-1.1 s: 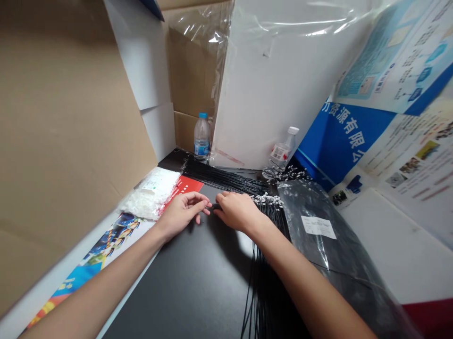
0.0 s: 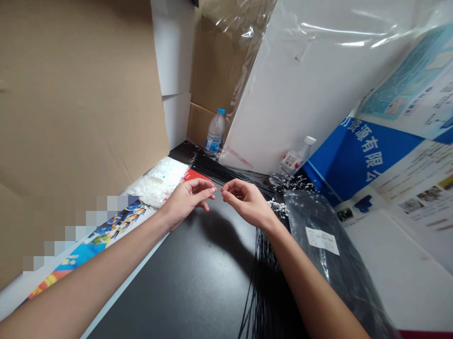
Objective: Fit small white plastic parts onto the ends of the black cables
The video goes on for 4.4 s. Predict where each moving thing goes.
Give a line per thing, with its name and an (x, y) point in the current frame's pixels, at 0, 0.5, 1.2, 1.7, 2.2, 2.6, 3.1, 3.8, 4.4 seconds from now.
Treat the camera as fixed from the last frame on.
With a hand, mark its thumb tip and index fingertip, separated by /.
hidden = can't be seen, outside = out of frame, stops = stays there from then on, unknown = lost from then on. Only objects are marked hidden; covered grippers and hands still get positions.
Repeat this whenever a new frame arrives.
thin black cable: (234, 193) (220, 193) (244, 231) (245, 231) (249, 225) (221, 193) stops
left hand: (217, 191)/(215, 189) (219, 192)/(217, 190) (220, 190)/(217, 188) (220, 190)/(217, 189) (220, 190)/(219, 188) (222, 193)/(220, 190) (224, 194)/(221, 191) stops

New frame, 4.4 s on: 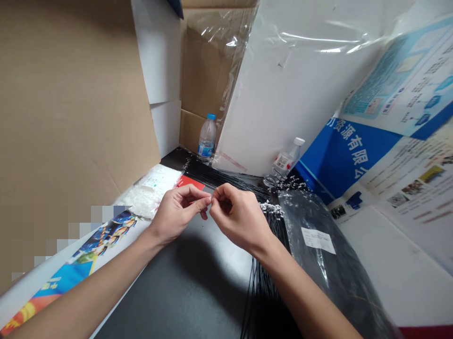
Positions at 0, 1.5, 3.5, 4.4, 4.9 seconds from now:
thin black cable: (212, 201) (237, 226) hidden hidden hidden
left hand: (218, 201)/(210, 203) (215, 198)/(213, 196) (156, 210)/(158, 206) (159, 216)/(158, 219) (161, 216)/(157, 221)
right hand: (211, 203)/(213, 209) (296, 292)/(277, 299) unknown

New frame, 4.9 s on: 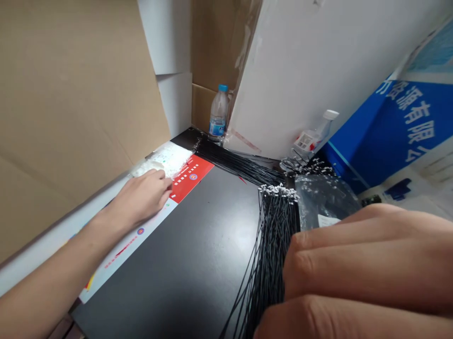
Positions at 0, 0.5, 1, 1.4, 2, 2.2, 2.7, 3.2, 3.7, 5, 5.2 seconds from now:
thin black cable: hidden hidden hidden hidden hidden hidden (209, 137) (224, 130) (233, 181) (229, 191) (224, 194)
small white plastic part: hidden hidden hidden hidden hidden hidden hidden (213, 169) (221, 179) (218, 184) (217, 189)
left hand: (167, 188)/(165, 192) (183, 192)/(182, 192) (216, 189)/(221, 191) (211, 187)/(218, 190) (212, 187)/(218, 191) (213, 188)/(218, 192) (214, 185)/(221, 187) (213, 167)/(212, 168) (223, 177)/(223, 178) (223, 183)/(224, 184) (222, 183)/(221, 182)

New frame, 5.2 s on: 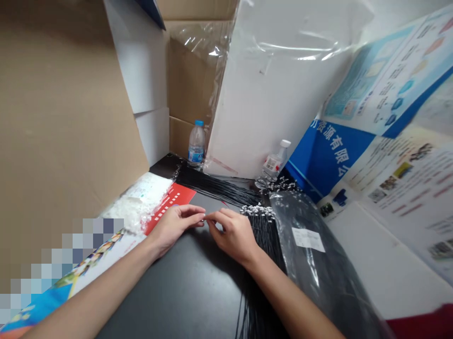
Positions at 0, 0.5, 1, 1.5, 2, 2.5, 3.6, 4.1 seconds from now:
thin black cable: (212, 220) (215, 217) (215, 219) (216, 219) (215, 221) (215, 223) (215, 222) (227, 226)
left hand: (208, 211)/(207, 208) (209, 214)/(205, 211) (208, 217)/(206, 210) (207, 218)/(206, 214) (208, 218)/(206, 215) (208, 221)/(207, 215) (209, 224)/(207, 220) (211, 219)/(211, 220)
right hand: (211, 215)/(207, 216) (209, 218)/(206, 218) (211, 218)/(207, 218) (210, 218)/(208, 221) (210, 221)/(209, 226) (210, 224)/(210, 229) (210, 221)/(211, 226) (275, 193)/(279, 247)

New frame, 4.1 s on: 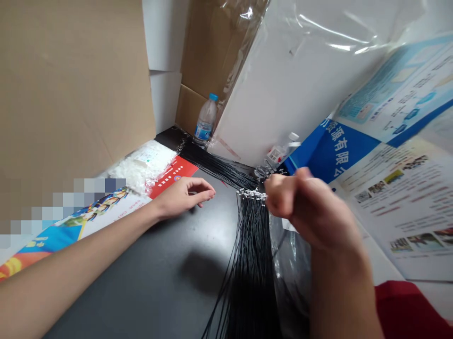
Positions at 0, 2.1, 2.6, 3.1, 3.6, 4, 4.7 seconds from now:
thin black cable: hidden hidden hidden (212, 97) (221, 188) (216, 193) (214, 193)
right hand: (294, 171)/(285, 218) (200, 162)/(199, 158) (201, 153)/(199, 154) (229, 102)/(209, 101) (229, 200)/(222, 196) (211, 196)/(209, 192) (212, 195)/(211, 197)

